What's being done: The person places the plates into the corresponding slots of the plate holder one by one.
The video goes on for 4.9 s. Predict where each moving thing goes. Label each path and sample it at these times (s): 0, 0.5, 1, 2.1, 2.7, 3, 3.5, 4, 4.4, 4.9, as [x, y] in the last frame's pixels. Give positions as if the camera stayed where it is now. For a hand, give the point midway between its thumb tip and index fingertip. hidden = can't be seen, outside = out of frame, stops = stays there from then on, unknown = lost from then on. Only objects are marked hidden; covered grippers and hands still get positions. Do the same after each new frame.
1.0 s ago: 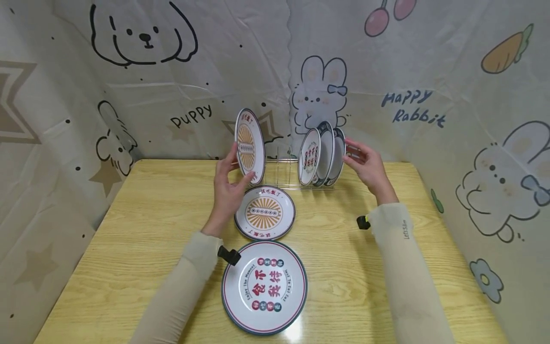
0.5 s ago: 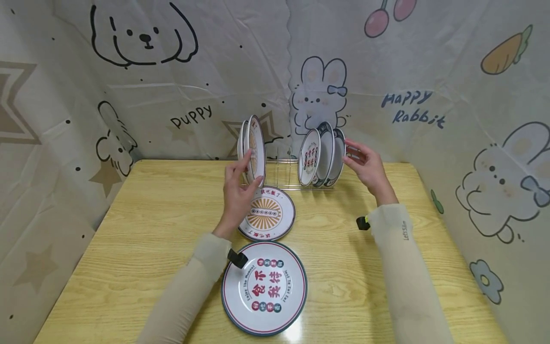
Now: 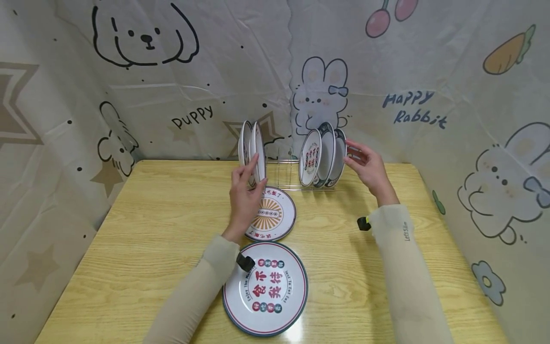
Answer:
left hand: [262, 167] [263, 166] [260, 160] [258, 162] [235, 187] [237, 204] [244, 211] [247, 211] [249, 211] [251, 208]

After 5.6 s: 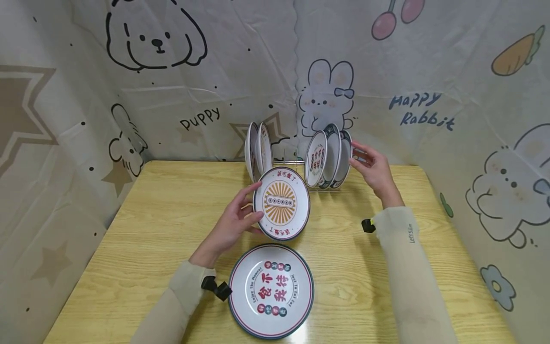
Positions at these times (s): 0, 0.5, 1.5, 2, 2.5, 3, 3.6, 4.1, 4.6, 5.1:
small orange sunburst plate: [281, 203] [277, 181] [262, 148] [267, 151] [271, 155] [274, 157] [278, 159] [278, 158] [277, 155] [276, 154]
left hand: [262, 197] [262, 183] [257, 155] [266, 159] [273, 163] [277, 165] [284, 169] [283, 167] stops

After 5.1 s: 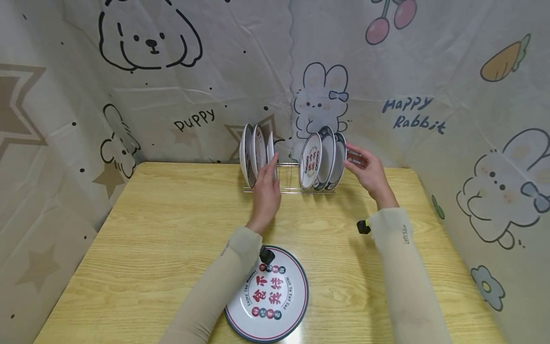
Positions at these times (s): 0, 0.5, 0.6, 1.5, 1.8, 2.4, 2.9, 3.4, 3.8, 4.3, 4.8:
large plate with red Chinese characters: [266, 293] [266, 293] [266, 293] [266, 293] [266, 293] [266, 293] [270, 275] [275, 261] [279, 256] [282, 242] [279, 225]
left hand: [277, 166] [275, 168] [274, 169] [251, 207] [239, 234] [246, 255] [246, 241] [248, 242] [250, 237] [249, 225] [252, 222]

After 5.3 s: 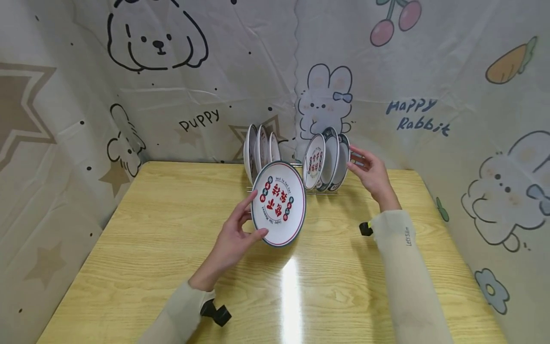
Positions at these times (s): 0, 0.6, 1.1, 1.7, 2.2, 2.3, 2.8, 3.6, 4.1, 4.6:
large plate with red Chinese characters: [278, 204] [278, 180] [280, 168] [285, 159] [287, 160] [287, 160] [287, 158] stops
left hand: [262, 209] [271, 190] [278, 182] [290, 176] [295, 175] [295, 175] [295, 171] [297, 164] [294, 166] [292, 168]

